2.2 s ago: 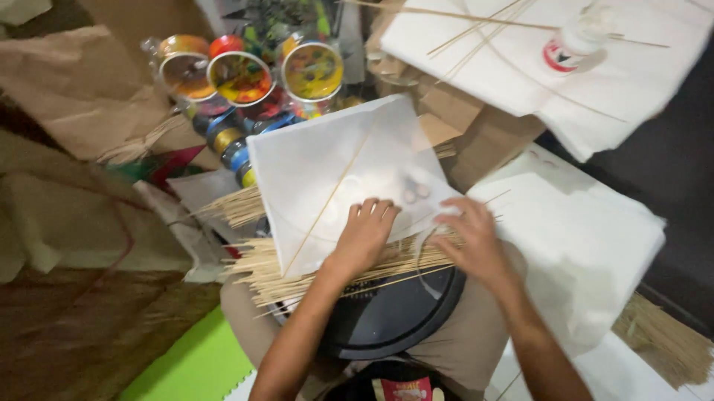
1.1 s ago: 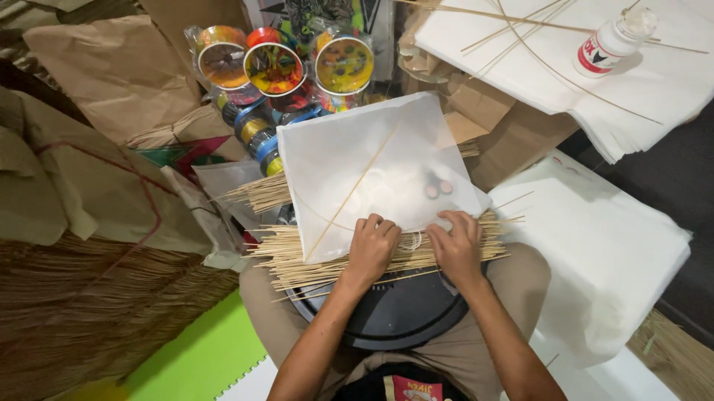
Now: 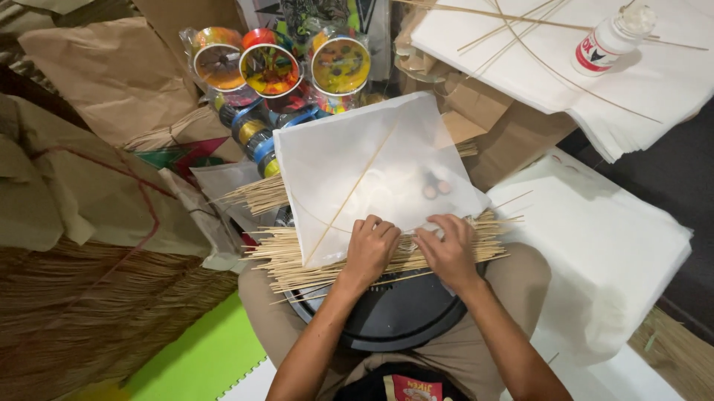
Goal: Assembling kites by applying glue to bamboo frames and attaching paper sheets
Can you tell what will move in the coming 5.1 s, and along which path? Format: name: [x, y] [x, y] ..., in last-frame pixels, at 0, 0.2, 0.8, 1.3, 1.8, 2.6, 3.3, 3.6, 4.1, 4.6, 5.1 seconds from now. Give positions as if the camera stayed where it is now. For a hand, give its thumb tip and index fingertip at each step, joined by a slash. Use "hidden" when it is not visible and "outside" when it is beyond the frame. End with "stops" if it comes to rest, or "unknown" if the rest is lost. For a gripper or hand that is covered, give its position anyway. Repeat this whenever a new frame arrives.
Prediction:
left hand: [400, 232]/[398, 234] [399, 232]/[397, 234] [395, 232]/[394, 234] [390, 233]/[389, 234] [382, 242]/[382, 229] [605, 95]/[615, 41] [541, 126]/[540, 97] [415, 246]/[426, 207] [400, 233]/[414, 215] [406, 227]/[417, 216] [407, 228]/[416, 217]
right hand: [414, 236]/[418, 231] [423, 230]/[425, 230] [429, 230]/[432, 229] [425, 230]/[428, 230] [459, 215]/[459, 213] [634, 43]/[653, 28] [669, 41]/[706, 25] [467, 222]/[473, 195] [430, 241]/[431, 211] [423, 234]/[424, 229] [427, 229]/[433, 228]

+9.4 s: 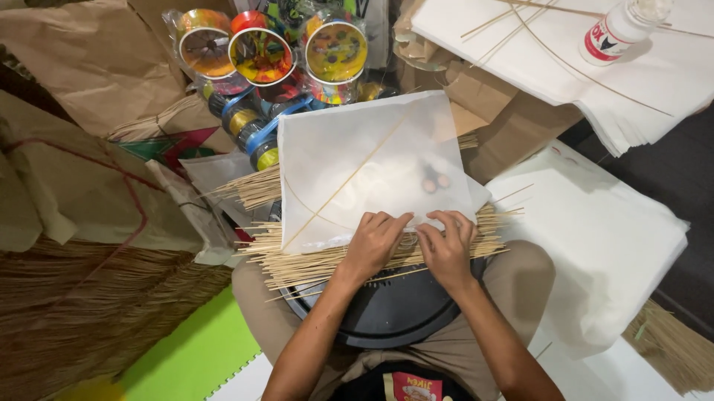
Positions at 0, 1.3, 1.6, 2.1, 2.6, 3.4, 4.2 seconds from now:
right hand: [418, 228]/[419, 228] [422, 229]/[423, 230] [422, 229]/[432, 233] [433, 228]/[435, 229] [441, 227]/[445, 229] [447, 231]/[453, 228] [421, 234]/[429, 234]

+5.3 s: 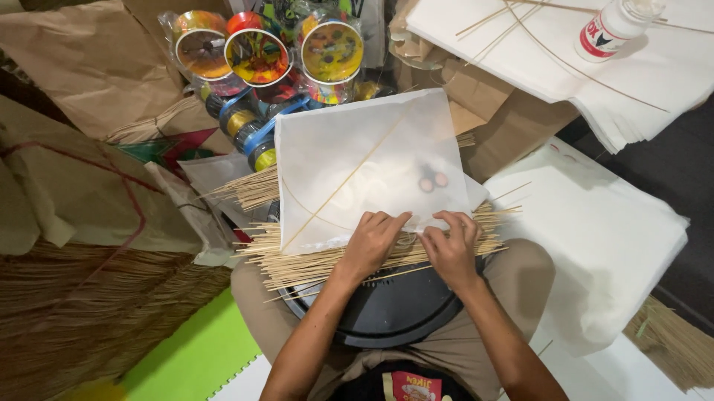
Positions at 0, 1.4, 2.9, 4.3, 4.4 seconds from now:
left hand: [401, 225]/[410, 212] [398, 226]/[408, 216] [435, 212]/[436, 203] [458, 237]/[471, 193] [434, 242]/[447, 209]
right hand: [421, 232]/[426, 233] [434, 242]/[451, 231] [499, 210]/[503, 205] [513, 198]/[527, 178] [470, 235]/[475, 219]

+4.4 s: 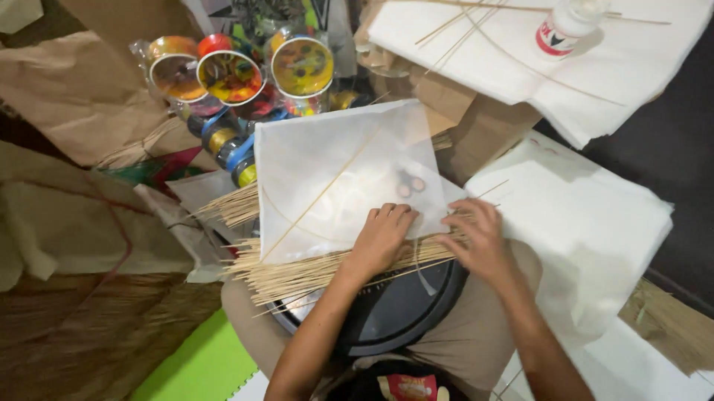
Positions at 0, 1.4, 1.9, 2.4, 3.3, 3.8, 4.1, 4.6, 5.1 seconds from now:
left hand: [406, 248]/[417, 215] [401, 236]/[402, 234] [401, 236]/[400, 234] [400, 238]/[400, 236] [397, 237]/[398, 234] [396, 238]/[397, 234] [396, 238]/[397, 234] [394, 241]/[394, 237] [389, 242]/[392, 236]
right hand: [439, 240]/[442, 224] [410, 240]/[412, 237] [415, 236]/[418, 232] [419, 235]/[421, 237] [426, 242]/[432, 232] [434, 237]/[432, 236] [435, 239]/[446, 236] [441, 242]/[437, 239] [428, 241]/[425, 235]

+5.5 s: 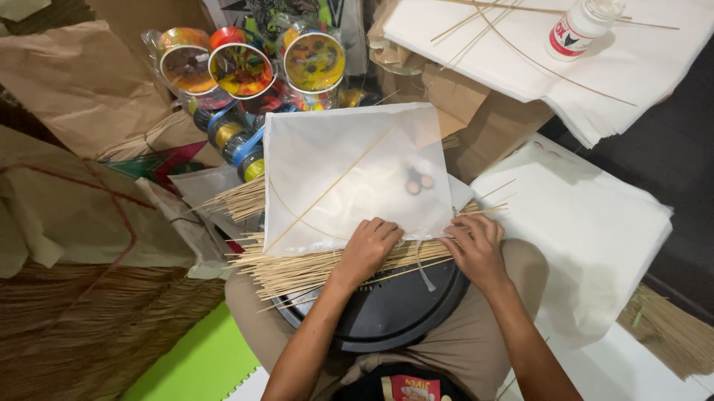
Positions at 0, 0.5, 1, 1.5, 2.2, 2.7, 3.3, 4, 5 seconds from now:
left hand: [397, 236]/[401, 231] [369, 244]/[371, 231] [314, 250]/[315, 238] [296, 251]/[299, 244] [294, 249]/[293, 246] [290, 253]/[285, 241] [277, 251]/[277, 250] [282, 253]/[266, 235] [266, 248]/[266, 232]
right hand: [442, 237]/[445, 230] [425, 234]/[416, 223] [431, 222]/[423, 220] [408, 240]/[390, 219] [366, 235]/[362, 232] [319, 251]/[314, 236] [306, 244]/[304, 241] [307, 240]/[304, 234] [309, 239]/[304, 233]

